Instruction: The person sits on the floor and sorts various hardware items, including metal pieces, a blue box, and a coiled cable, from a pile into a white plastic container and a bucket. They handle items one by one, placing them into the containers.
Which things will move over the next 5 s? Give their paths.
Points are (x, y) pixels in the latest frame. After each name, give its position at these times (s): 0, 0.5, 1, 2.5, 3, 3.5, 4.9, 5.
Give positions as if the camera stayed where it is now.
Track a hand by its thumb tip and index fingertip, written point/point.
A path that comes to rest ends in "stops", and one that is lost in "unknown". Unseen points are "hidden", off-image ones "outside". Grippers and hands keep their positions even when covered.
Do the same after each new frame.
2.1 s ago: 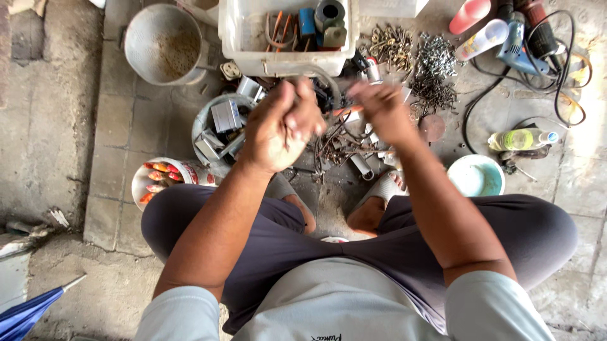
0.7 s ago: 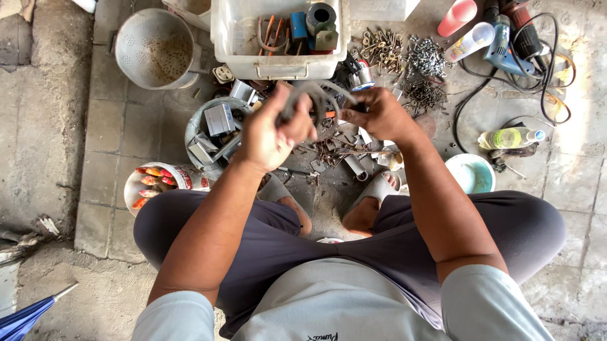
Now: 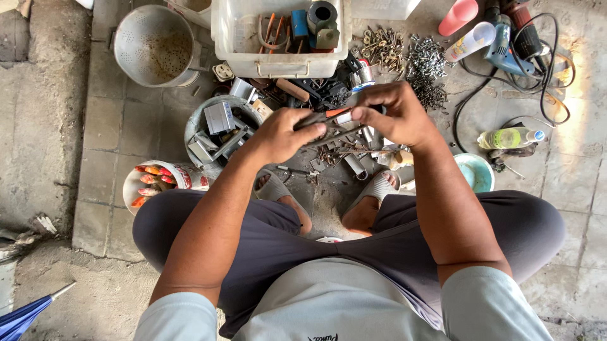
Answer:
gray coiled cable: (322, 125) (313, 122) (282, 79) (346, 147) (309, 109) (322, 117) (317, 120) (317, 122)
left hand: (322, 124)/(315, 129) (296, 93)/(303, 105) (239, 75)/(267, 69) (335, 171)/(355, 157) (314, 122)/(309, 103) (299, 106)/(312, 127) (310, 116)/(313, 125) (308, 118)/(312, 126)
right hand: (353, 115)/(358, 120) (346, 106)/(351, 89) (323, 120)/(312, 97) (390, 66)/(389, 65) (322, 156)/(316, 144) (344, 105)/(339, 99) (345, 117)/(328, 107) (342, 117)/(331, 110)

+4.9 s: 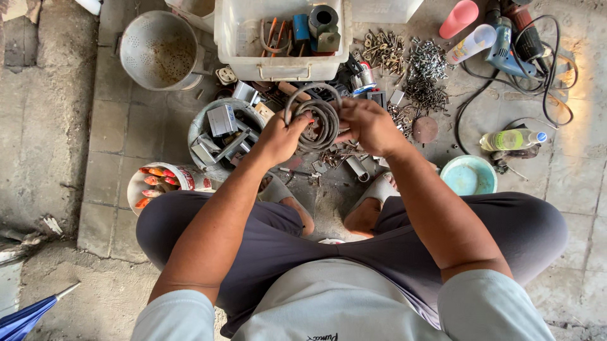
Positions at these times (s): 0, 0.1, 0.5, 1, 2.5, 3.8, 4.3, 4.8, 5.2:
gray coiled cable: (315, 121) (315, 123) (326, 136) (327, 140) (297, 95) (312, 106) (294, 94) (318, 95) (323, 103)
left hand: (308, 117)/(311, 126) (307, 119)/(311, 127) (322, 129)/(324, 129) (326, 131)/(331, 131) (284, 94)/(298, 101) (305, 105)/(310, 119) (285, 90)/(294, 102) (315, 114)/(311, 109) (318, 123)/(319, 116)
right hand: (343, 117)/(326, 108) (340, 117)/(329, 110) (363, 80)/(357, 79) (351, 95)/(341, 100) (326, 122)/(325, 118) (323, 118)/(318, 120) (310, 152)/(299, 145) (327, 118)/(332, 127) (324, 123)/(319, 117)

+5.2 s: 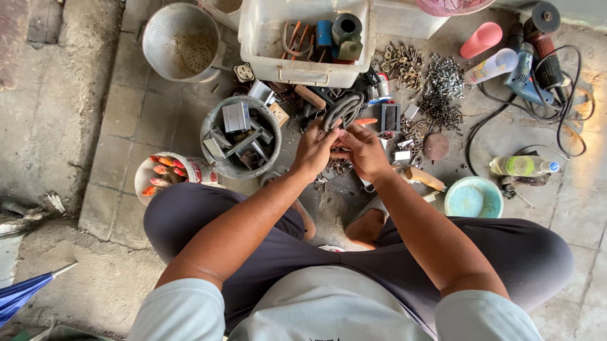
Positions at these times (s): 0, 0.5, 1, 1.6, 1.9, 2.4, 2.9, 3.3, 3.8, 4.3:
gray coiled cable: (342, 111) (333, 76) (315, 61) (293, 43) (293, 43) (293, 43) (293, 43) hidden hidden hidden
dark rectangular roller holder with red knobs: (390, 117) (390, 117) (390, 117) (393, 119) (399, 120) (337, 109) (329, 122) (326, 116) (287, 95) (252, 107)
left hand: (336, 130)/(337, 123) (311, 99)/(283, 87) (289, 89)/(259, 79) (300, 100)/(273, 86) (304, 99)/(282, 85) (328, 111)/(325, 102) (332, 130)/(329, 111) (329, 124)/(326, 105) (281, 102)/(277, 84) (247, 112)/(237, 106)
right hand: (342, 131)/(337, 125) (340, 88)/(339, 93) (393, 67)/(392, 71) (393, 129)/(398, 132) (417, 129)/(399, 130) (358, 112)/(338, 111) (349, 117)/(347, 112) (342, 111)/(342, 106) (311, 109)/(314, 77) (360, 123)/(362, 111)

